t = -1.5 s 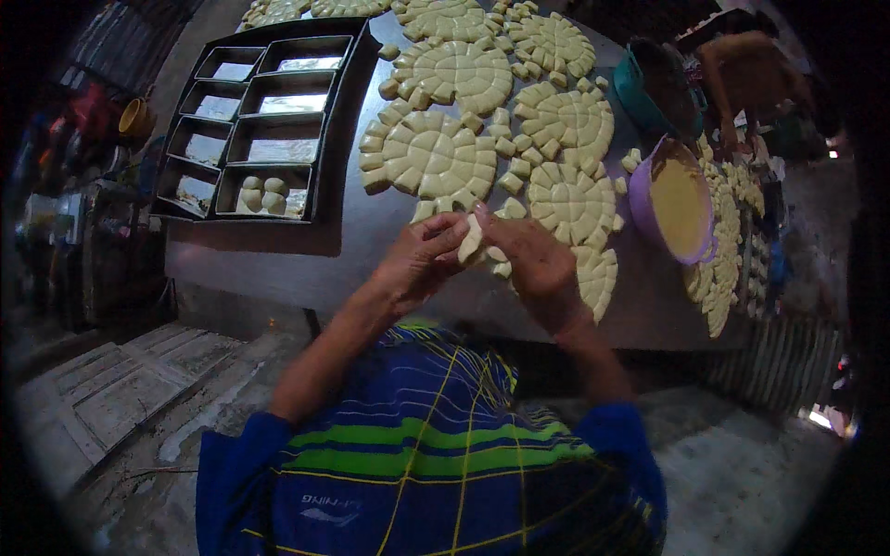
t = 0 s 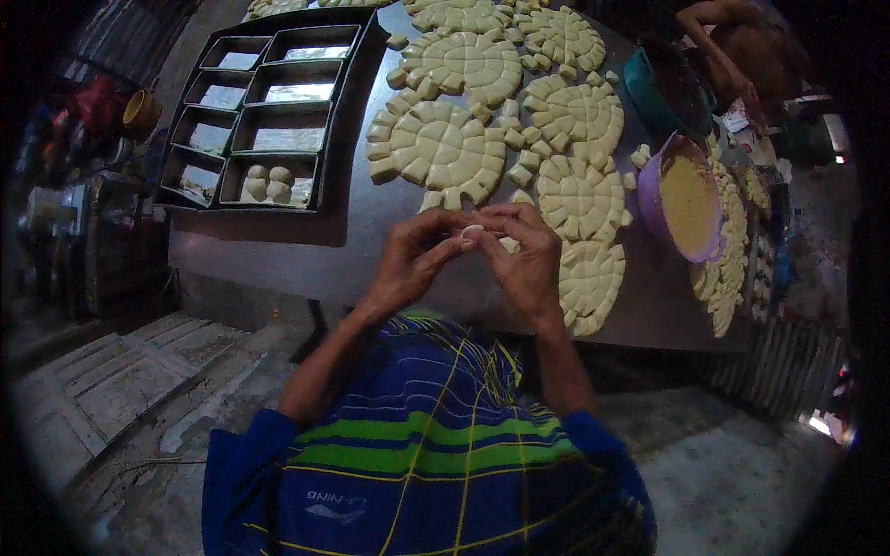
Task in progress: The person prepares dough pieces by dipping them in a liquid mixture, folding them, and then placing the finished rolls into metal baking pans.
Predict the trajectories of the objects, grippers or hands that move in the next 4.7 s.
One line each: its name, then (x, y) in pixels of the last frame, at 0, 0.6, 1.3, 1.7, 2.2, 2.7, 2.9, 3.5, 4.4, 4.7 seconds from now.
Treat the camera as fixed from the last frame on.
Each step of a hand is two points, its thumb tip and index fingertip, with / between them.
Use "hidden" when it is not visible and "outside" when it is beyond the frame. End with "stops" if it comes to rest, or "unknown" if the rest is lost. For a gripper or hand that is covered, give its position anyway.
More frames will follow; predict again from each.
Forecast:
dough piece with yellow filling: (473, 234) (446, 243) (421, 261) stops
dough piece with brown filling: hidden hidden (502, 245) (502, 242) (540, 233) (676, 141) (676, 96) (653, 109) (569, 172) (513, 211)
left hand: (468, 238)/(475, 227) (456, 254)/(450, 200) (339, 231)/(339, 195) (386, 226)/(389, 203) (562, 267)/(569, 253) (557, 248)/(556, 237) (465, 223)/(466, 221) (413, 223)/(411, 221) (528, 198)/(542, 196) (471, 221)/(487, 224)
right hand: (477, 233)/(479, 212) (471, 243)/(470, 223) (507, 258)/(506, 242) (496, 250)/(503, 241) (522, 266)/(502, 260) (680, 156)/(682, 131) (672, 107)/(668, 90) (655, 103)/(639, 96) (584, 196)/(580, 134) (530, 232)/(532, 167)

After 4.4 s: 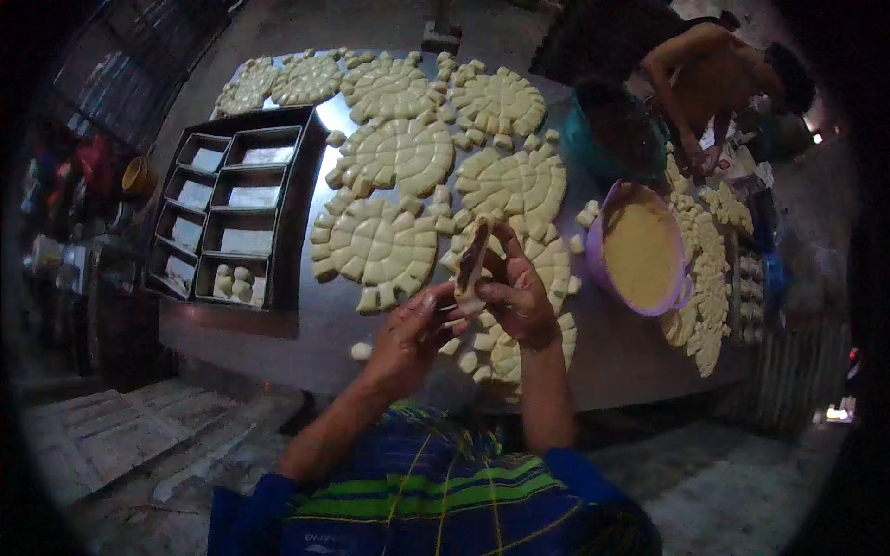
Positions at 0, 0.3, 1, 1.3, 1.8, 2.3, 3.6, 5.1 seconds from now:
dough piece with yellow filling: (362, 352) (362, 352) (362, 352) (362, 352) (362, 352) (362, 352) (362, 352) (343, 330)
dough piece with brown filling: (473, 264) (419, 311) (345, 336) (330, 347) (317, 326) (326, 324) (366, 331) (348, 322)
left hand: (431, 297)/(452, 290) (381, 323)/(398, 324) (337, 349)/(343, 335) (313, 326)/(327, 318) (311, 330)/(319, 311) (313, 322)/(321, 307) (356, 338)/(350, 294) (264, 352)/(262, 339)
right hand: (482, 289)/(483, 221) (431, 331)/(437, 264) (363, 350)/(345, 327) (351, 346)/(335, 338) (329, 348)/(315, 329) (332, 342)/(329, 323) (379, 334)/(374, 307) (348, 335)/(348, 315)

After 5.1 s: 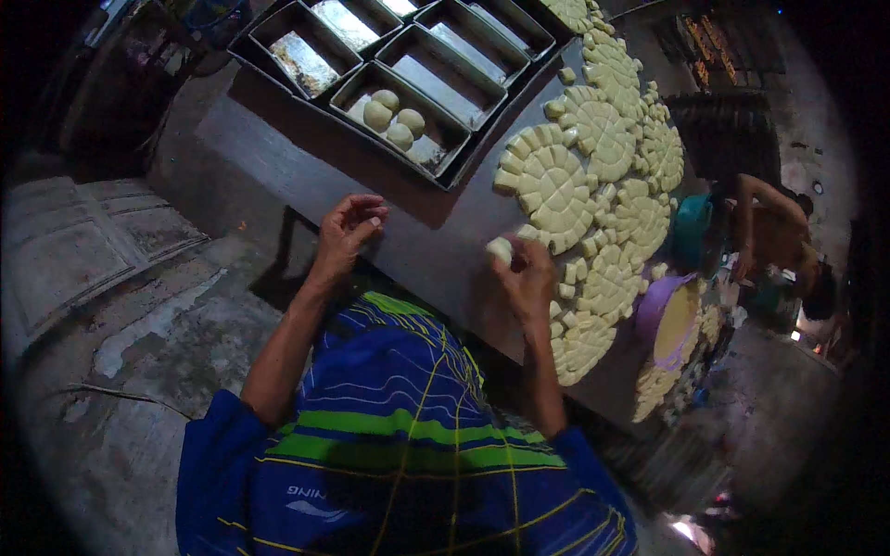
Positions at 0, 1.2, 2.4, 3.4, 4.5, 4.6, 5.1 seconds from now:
dough piece with yellow filling: (498, 252) (428, 154) stops
dough piece with brown filling: (505, 246) (441, 140) stops
dough piece with yellow filling: (527, 234) (525, 232) hidden (649, 344) (646, 331) (642, 330) (594, 309)
left hand: (378, 220)/(378, 201) (405, 222)/(407, 209) (599, 355)/(596, 337) (552, 294)/(547, 290) (588, 331)/(583, 330) (594, 332)/(590, 331) (581, 294)/(584, 298)
right hand: (497, 258)/(509, 240) (525, 255)/(518, 239) (584, 344)/(580, 318) (648, 343)/(646, 334) (653, 346)/(664, 321) (646, 346)/(658, 318) (599, 321)/(616, 293)

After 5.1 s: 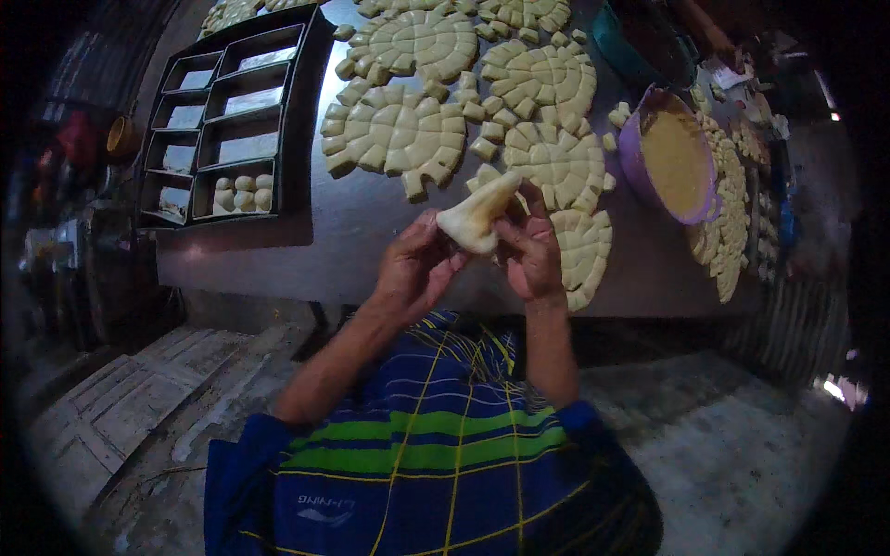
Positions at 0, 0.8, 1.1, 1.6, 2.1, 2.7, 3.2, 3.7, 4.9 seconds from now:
dough piece with yellow filling: (477, 215) (393, 237) (367, 241) (358, 238) (354, 247) (365, 244) (352, 267) (372, 249) (372, 249)
dough piece with brown filling: (483, 236) (483, 236) (483, 236) (483, 236) (483, 236) (483, 236) (483, 236) (483, 236) (528, 239)
left hand: (434, 213)/(454, 212) (378, 222)/(388, 213) (354, 219)/(372, 211) (348, 246)/(356, 226) (344, 237)/(358, 229) (353, 244)/(353, 230) (344, 274)/(338, 209) (287, 258)/(290, 219) (556, 257)/(553, 205)
right hand: (500, 224)/(513, 176) (423, 246)/(411, 226) (371, 253)/(349, 219) (362, 246)/(370, 224) (364, 259)/(349, 239) (368, 241)/(370, 239) (365, 268)/(363, 249) (455, 245)/(463, 239) (564, 249)/(531, 209)

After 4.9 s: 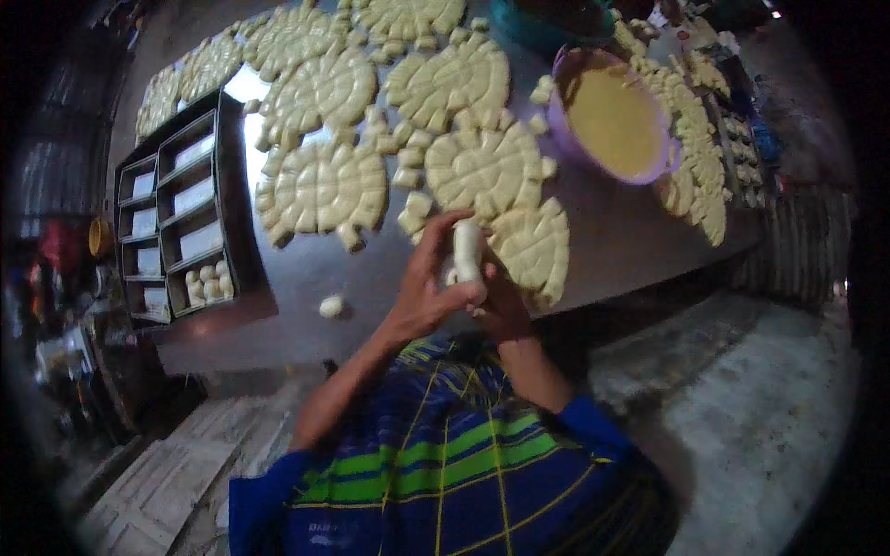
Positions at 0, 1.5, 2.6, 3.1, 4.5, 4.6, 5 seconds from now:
dough piece with brown filling: (469, 259) (531, 8) (323, 292) (317, 338) (303, 329) (302, 326) (317, 326)
left hand: (482, 279)/(470, 224) (369, 261)/(370, 254) (309, 309)/(306, 294) (299, 343)/(298, 323) (295, 333)/(298, 316) (298, 335)/(300, 319) (311, 332)/(302, 306)
right hand: (497, 263)/(461, 228) (542, 15)/outside (356, 312)/(313, 310) (331, 337)/(313, 329) (299, 331)/(293, 311) (298, 330)/(297, 309) (329, 318)/(328, 310)

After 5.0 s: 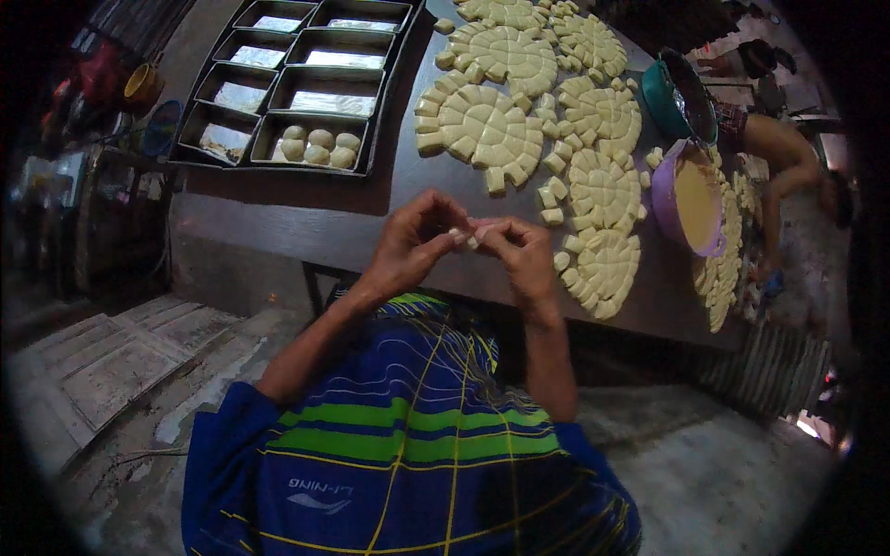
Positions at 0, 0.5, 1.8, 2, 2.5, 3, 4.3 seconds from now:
dough piece with brown filling: (464, 238) (445, 255) (447, 247) stops
dough piece with yellow filling: (495, 181) (495, 181) (575, 257) (578, 281) (684, 220) (674, 232) (549, 219)
left hand: (461, 240)/(463, 212) (402, 216)/(403, 176) (574, 257)/(581, 245) (613, 299)/(617, 268) (572, 240)/(572, 239) (544, 232)/(541, 230) (529, 202)/(543, 208)
right hand: (481, 236)/(475, 230) (454, 263)/(452, 242) (523, 269)/(515, 244) (570, 288)/(563, 261) (690, 230)/(687, 215) (686, 233)/(677, 224) (574, 229)/(583, 197)

